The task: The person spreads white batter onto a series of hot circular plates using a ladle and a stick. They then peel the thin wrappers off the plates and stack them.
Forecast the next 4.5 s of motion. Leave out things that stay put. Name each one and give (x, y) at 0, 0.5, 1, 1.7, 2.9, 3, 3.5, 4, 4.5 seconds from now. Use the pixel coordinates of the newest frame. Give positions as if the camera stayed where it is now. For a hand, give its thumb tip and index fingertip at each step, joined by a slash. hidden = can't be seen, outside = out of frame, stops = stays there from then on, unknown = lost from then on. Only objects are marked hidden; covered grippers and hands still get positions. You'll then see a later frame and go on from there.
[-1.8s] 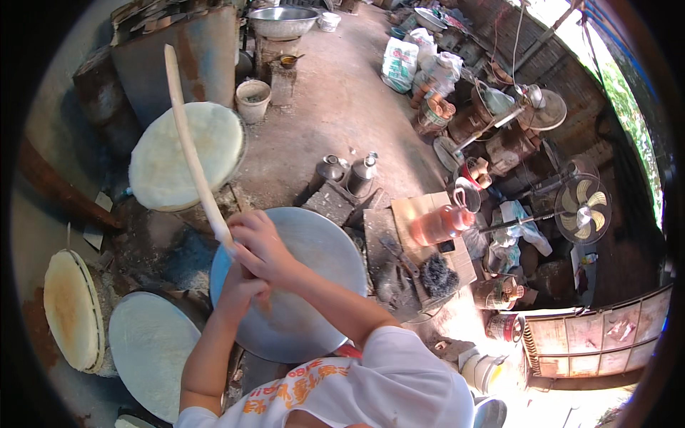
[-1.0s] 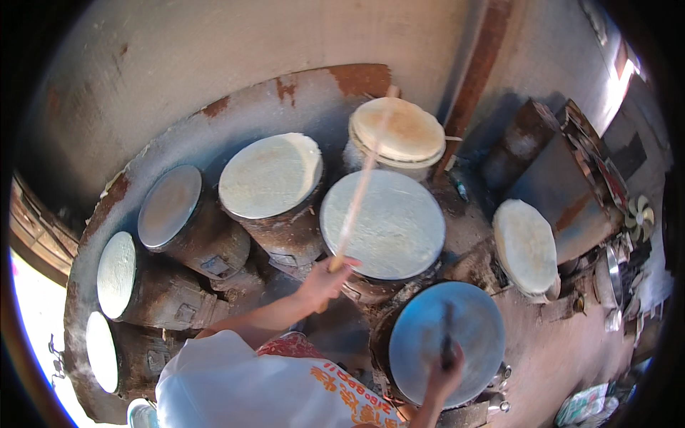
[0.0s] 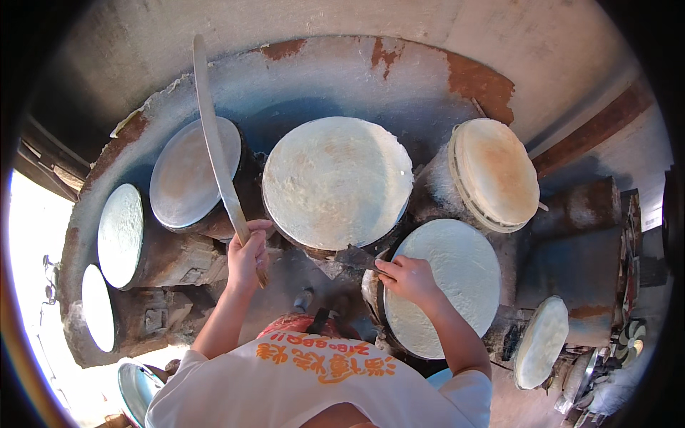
long curved wooden stick: (216, 160) (353, 180) (391, 206) (390, 157) (416, 77) (430, 75) (531, 77) (604, 140) (492, 89)
small dark metal scraper: (364, 261) (350, 266) (408, 293) (390, 218) (379, 183) (417, 162) (479, 161) (540, 211) (524, 210)
thin round wrapper: (337, 182) (337, 182) (337, 182) (344, 162) (347, 112) (351, 105) (422, 94) (518, 169) (499, 171)
left hand: (261, 232)/(265, 224) (294, 250)/(298, 229) (309, 225)/(311, 217) (303, 208)/(304, 194) (309, 88)/(311, 75) (321, 71)/(324, 59) (463, 34)/(463, 27) (548, 124)/(541, 117) (412, 108)/(407, 102)
right hand: (385, 276)/(381, 264) (364, 282)/(368, 267) (414, 312)/(420, 299) (390, 233)/(397, 230) (377, 204)/(388, 197) (401, 188)/(415, 188) (450, 163)/(463, 170) (522, 216)/(527, 220) (503, 214)/(504, 219)

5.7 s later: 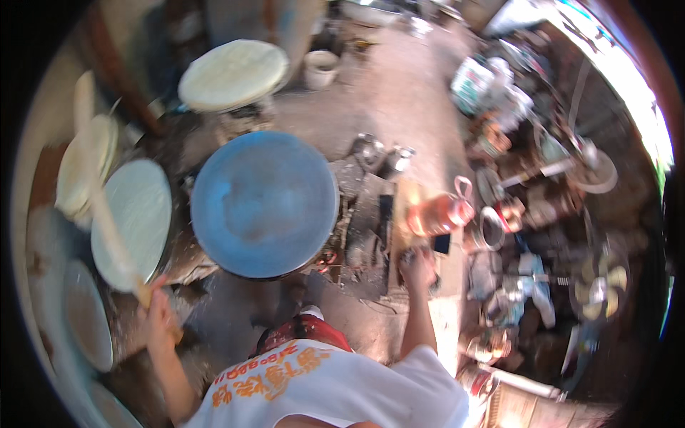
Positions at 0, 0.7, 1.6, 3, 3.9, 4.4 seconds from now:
long curved wooden stick: (104, 214) (70, 345) hidden hidden (98, 314) (123, 322)
dark scrubbing wad: (413, 263) (123, 317) (108, 367) (97, 403) (388, 274) (414, 266)
left hand: (157, 287)/(162, 276) (129, 383)/(128, 372) outside outside (169, 364)/(170, 353) (197, 357)/(197, 343)
right hand: (406, 265)/(419, 252) (159, 301)/(150, 298) (125, 349)/(121, 349) (109, 393)/(107, 392) (389, 261)/(396, 263) (176, 240)/(176, 231)

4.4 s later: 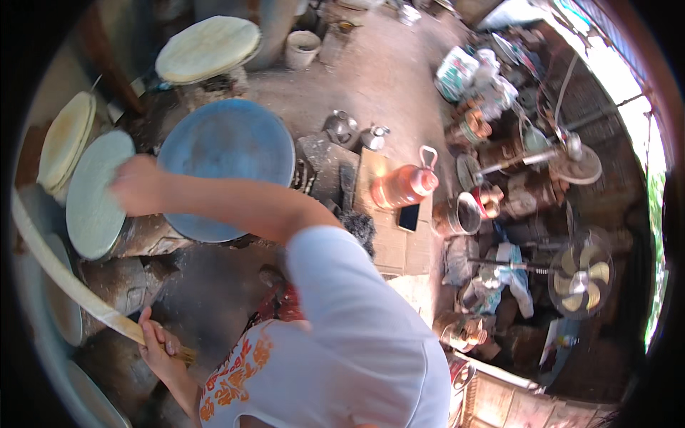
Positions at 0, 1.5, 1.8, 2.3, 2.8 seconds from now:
long curved wooden stick: (77, 291) outside outside outside outside
left hand: (142, 326)/(143, 313) outside outside outside outside
right hand: (123, 209)/(123, 201) outside outside outside outside

